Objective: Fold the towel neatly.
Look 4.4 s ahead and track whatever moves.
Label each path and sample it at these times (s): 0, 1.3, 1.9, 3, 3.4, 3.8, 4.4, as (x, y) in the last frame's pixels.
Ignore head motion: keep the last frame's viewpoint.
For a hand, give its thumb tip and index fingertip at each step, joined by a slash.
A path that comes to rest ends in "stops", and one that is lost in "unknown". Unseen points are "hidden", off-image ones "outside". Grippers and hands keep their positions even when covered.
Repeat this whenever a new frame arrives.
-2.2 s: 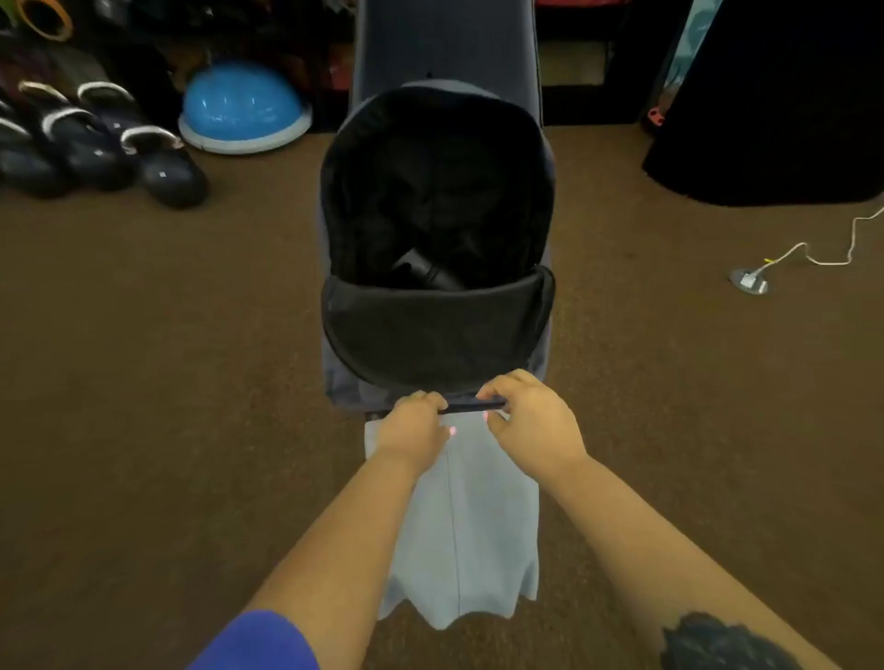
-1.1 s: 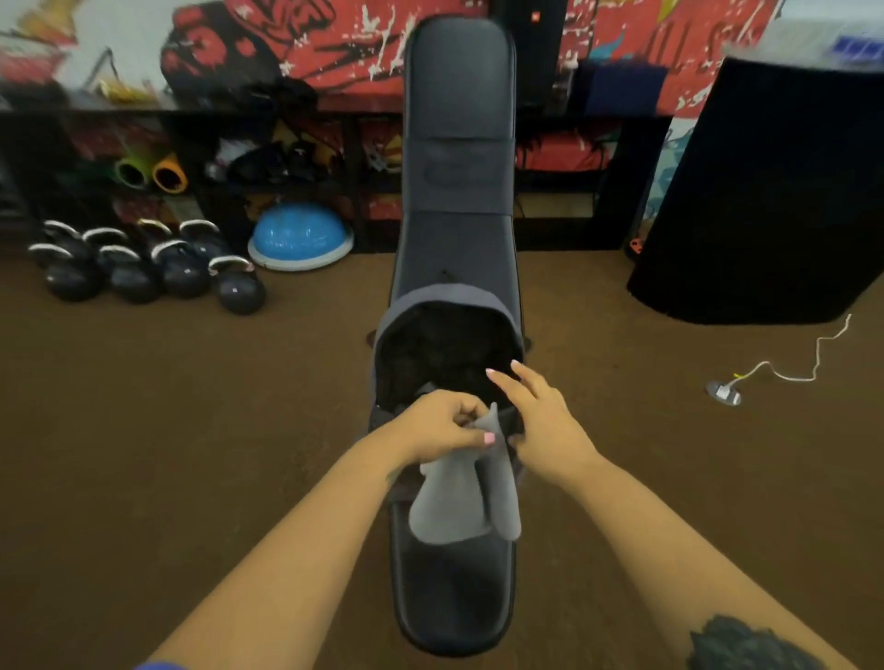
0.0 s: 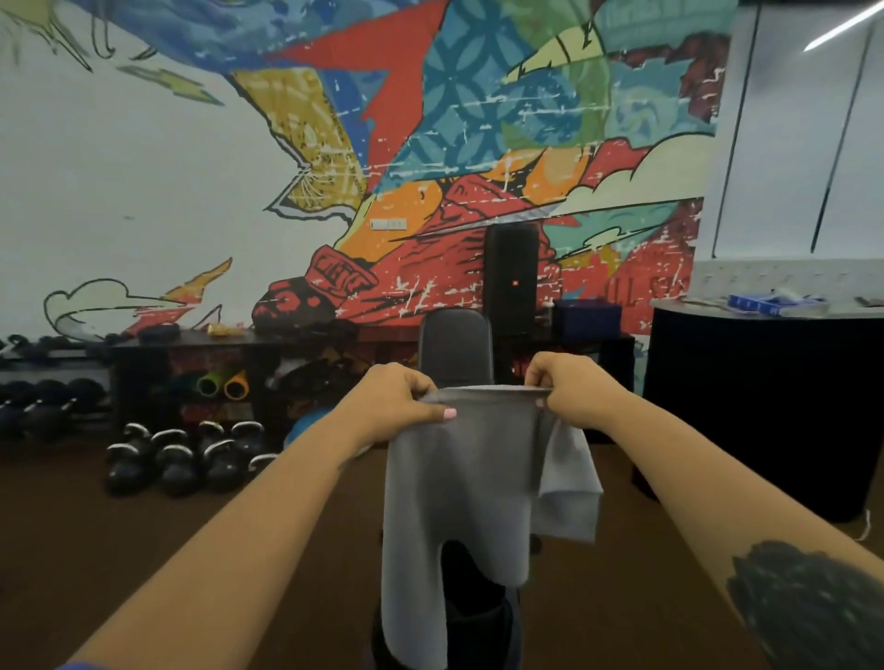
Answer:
gray towel: (470, 490) (562, 432) (571, 511) (596, 628) (628, 583) (657, 558) (598, 528)
left hand: (454, 412)/(428, 421) (369, 395)/(368, 410) (528, 380)/(521, 404) (572, 441)/(563, 437) (570, 497)/(551, 487) (533, 542)/(525, 533) (476, 389)/(467, 390)
right hand: (541, 398)/(527, 390) (704, 307)/(717, 309) (597, 364)/(598, 370) (567, 441)/(552, 440) (613, 388)/(598, 386) (686, 356)/(669, 358) (704, 387)/(689, 390)

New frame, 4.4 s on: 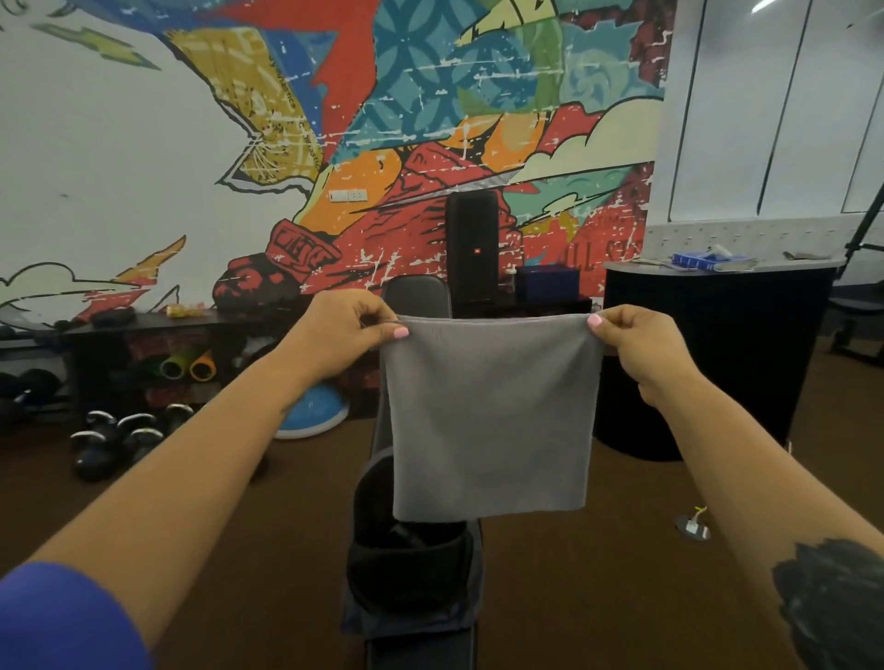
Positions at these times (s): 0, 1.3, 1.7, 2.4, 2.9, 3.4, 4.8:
gray towel: (492, 417) (495, 447) (503, 439) (509, 409) (532, 428) (517, 427) (486, 408)
left hand: (406, 327)/(399, 329) (398, 341)/(399, 352) (477, 356)/(483, 349) (414, 350)/(427, 349) (457, 410)/(472, 380) (467, 400)/(500, 344) (474, 324)/(479, 330)
right hand: (593, 315)/(584, 319) (579, 323)/(575, 336) (525, 332)/(523, 346) (583, 303)/(581, 312) (576, 286)/(574, 292) (575, 294)/(572, 299) (490, 337)/(489, 337)

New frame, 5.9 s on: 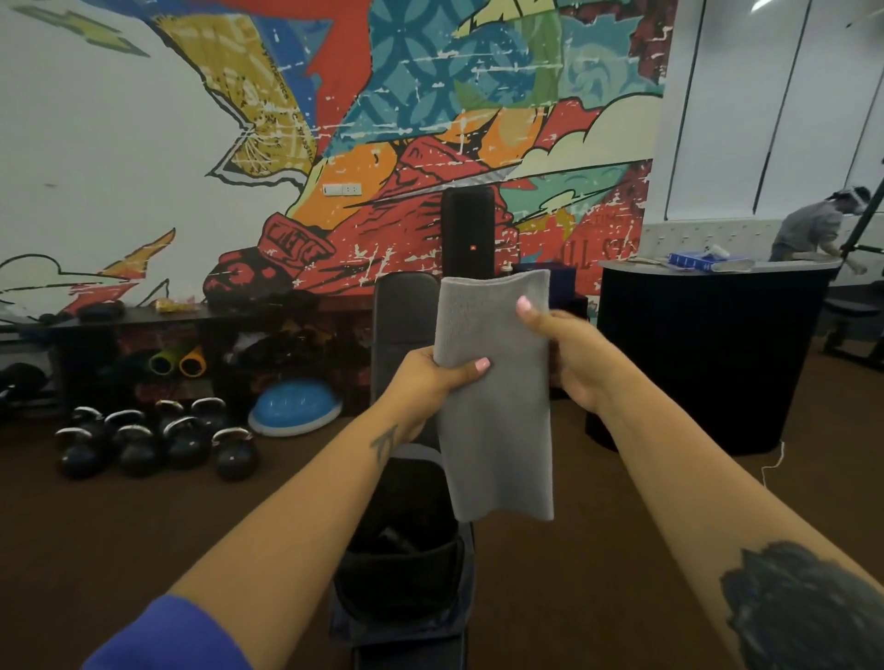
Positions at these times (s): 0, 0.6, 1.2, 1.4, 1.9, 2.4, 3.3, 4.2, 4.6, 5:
gray towel: (496, 398) (496, 424) (506, 410) (505, 408) (483, 418) (508, 402) (504, 413) (481, 418) (473, 416) (469, 448)
left hand: (488, 363)/(482, 357) (467, 373)/(427, 351) (477, 371)/(472, 363) (485, 354)/(481, 351) (495, 361)/(499, 338) (497, 395)/(488, 383) (483, 361)/(492, 366) (481, 374)/(480, 368) (464, 377)/(462, 369) (448, 433)/(451, 434)
right hand: (510, 308)/(510, 317) (507, 372)/(538, 331) (527, 358)/(515, 347) (510, 375)/(511, 352) (479, 376)/(487, 381) (488, 363)/(492, 357) (488, 355)/(487, 342) (486, 366)/(506, 359) (494, 380)/(510, 369) (496, 389)/(496, 401)

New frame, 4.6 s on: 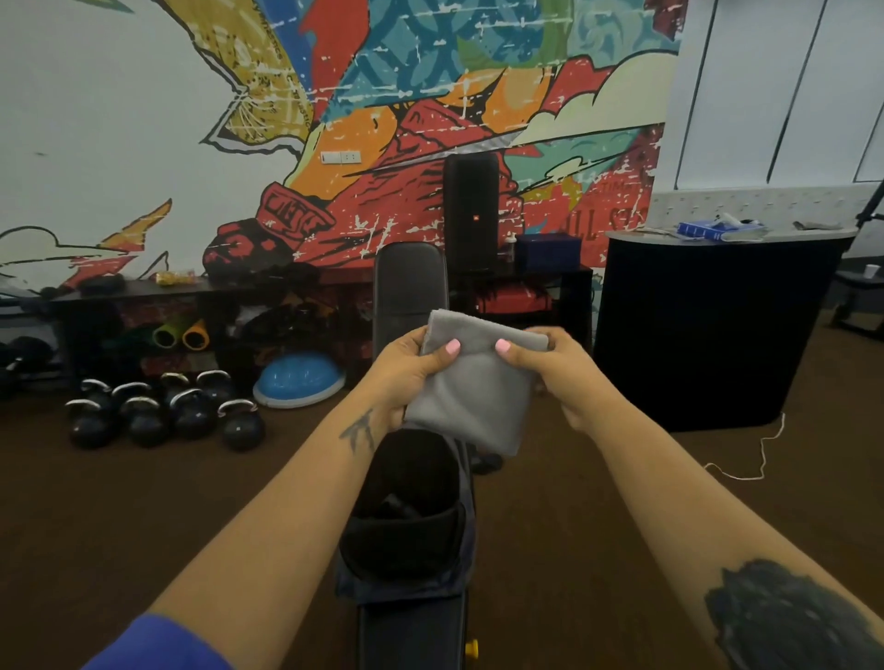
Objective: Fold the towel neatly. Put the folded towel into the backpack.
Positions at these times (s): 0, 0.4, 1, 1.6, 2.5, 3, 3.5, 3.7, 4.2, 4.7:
gray towel: (474, 383) (469, 415) (421, 453) (372, 392) (407, 478) (426, 460) (418, 458) (419, 456) (411, 464) (398, 483)
black bottle: (398, 506) hidden hidden hidden hidden (405, 507) (404, 508) (406, 509) (412, 524) (408, 526)
left hand: (464, 343)/(463, 336) (448, 400)/(451, 402) (367, 400)/(408, 418) (343, 383)/(352, 381) (392, 477)/(394, 477) (399, 495)/(386, 478) (400, 515)/(391, 471) (406, 512)/(395, 483) (419, 525)/(399, 502) (410, 531)/(399, 499)
right hand: (495, 346)/(511, 336) (497, 356)/(497, 368) (432, 402)/(441, 404) (391, 383)/(394, 380) (418, 465)/(418, 466) (428, 465)/(431, 463) (432, 458)/(425, 454) (435, 454)/(428, 452) (423, 449)/(418, 444) (404, 472)/(396, 474)

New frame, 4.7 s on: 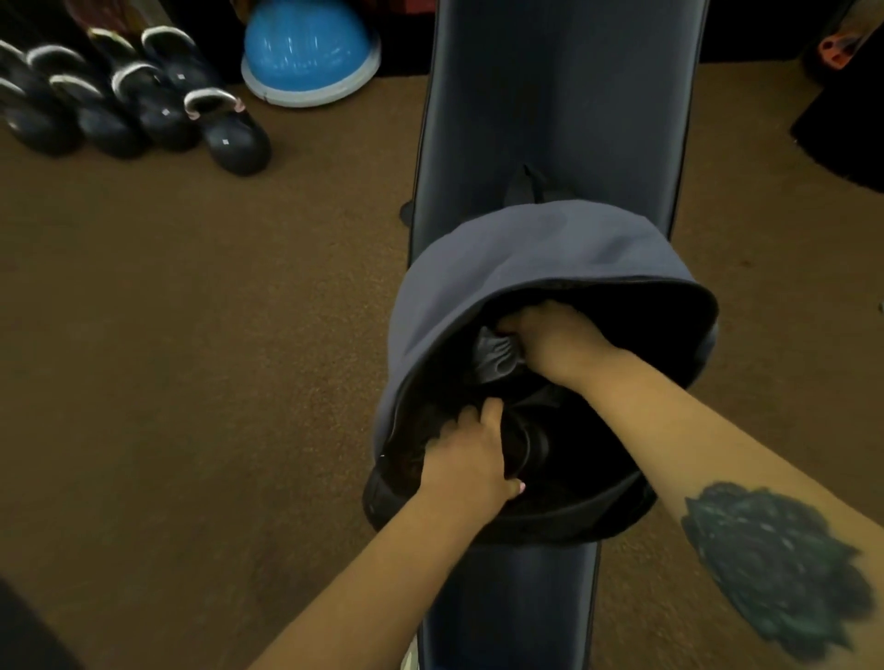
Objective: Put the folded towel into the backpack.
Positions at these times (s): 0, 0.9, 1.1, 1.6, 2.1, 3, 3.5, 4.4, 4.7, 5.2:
black bottle: (514, 442) (530, 385) (520, 375) (536, 386) (585, 404) (582, 391) (581, 384) (594, 384) stops
patterned pouch with brown trim: (501, 458) (501, 458) (501, 458) (501, 458) (501, 458) (501, 458) (501, 458) (464, 450) (482, 458) (478, 468)
left hand: (523, 476)/(499, 395) (532, 421)/(508, 347) (536, 407)/(510, 336) (523, 391)/(521, 341) (557, 384)/(559, 359) (571, 360)/(560, 360) (497, 368)/(503, 358) (437, 439)/(434, 432) (444, 463)/(441, 462) (442, 418)/(413, 399)
right hand: (513, 336)/(491, 329) (556, 399)/(551, 351) (534, 415)/(533, 343) (530, 419)/(534, 341) (578, 436)/(589, 360) (565, 418)/(587, 365) (557, 400)/(585, 363) (489, 428)/(471, 397) (470, 434)/(495, 450) (479, 444)/(508, 452)

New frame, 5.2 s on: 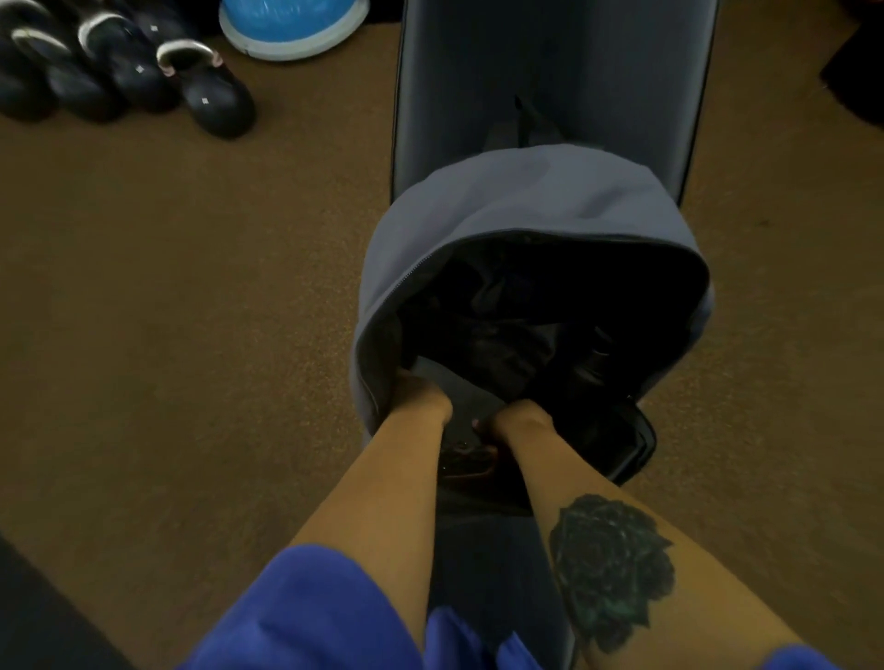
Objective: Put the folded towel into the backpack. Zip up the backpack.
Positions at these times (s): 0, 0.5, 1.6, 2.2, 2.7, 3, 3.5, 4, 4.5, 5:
blue-gray backpack: (528, 329) (528, 329) (528, 329) (528, 329) (528, 329) (528, 329) (512, 392) (513, 411) (543, 430) (540, 424)
patterned pouch with brown trim: (467, 449) (465, 441) (451, 439) (465, 421) (472, 418) (479, 427) (457, 443) (457, 443) hidden hidden
left hand: (432, 395)/(402, 375) (404, 378)/(395, 378) (443, 404)/(449, 400) (439, 408)/(435, 368) (453, 410)/(441, 381) (452, 396)/(458, 373) (409, 466)/(385, 443) (373, 468)/(376, 486) (354, 453)/(365, 452) (332, 408)/(385, 432)
right hand: (471, 421)/(502, 428) (479, 420)/(512, 411) (469, 438)/(467, 422) (494, 394)/(502, 382) (493, 407)/(519, 372) (530, 402)/(535, 392) (625, 465)/(650, 441) (634, 475)/(641, 482) (705, 412)/(682, 408) (462, 406)/(495, 391)

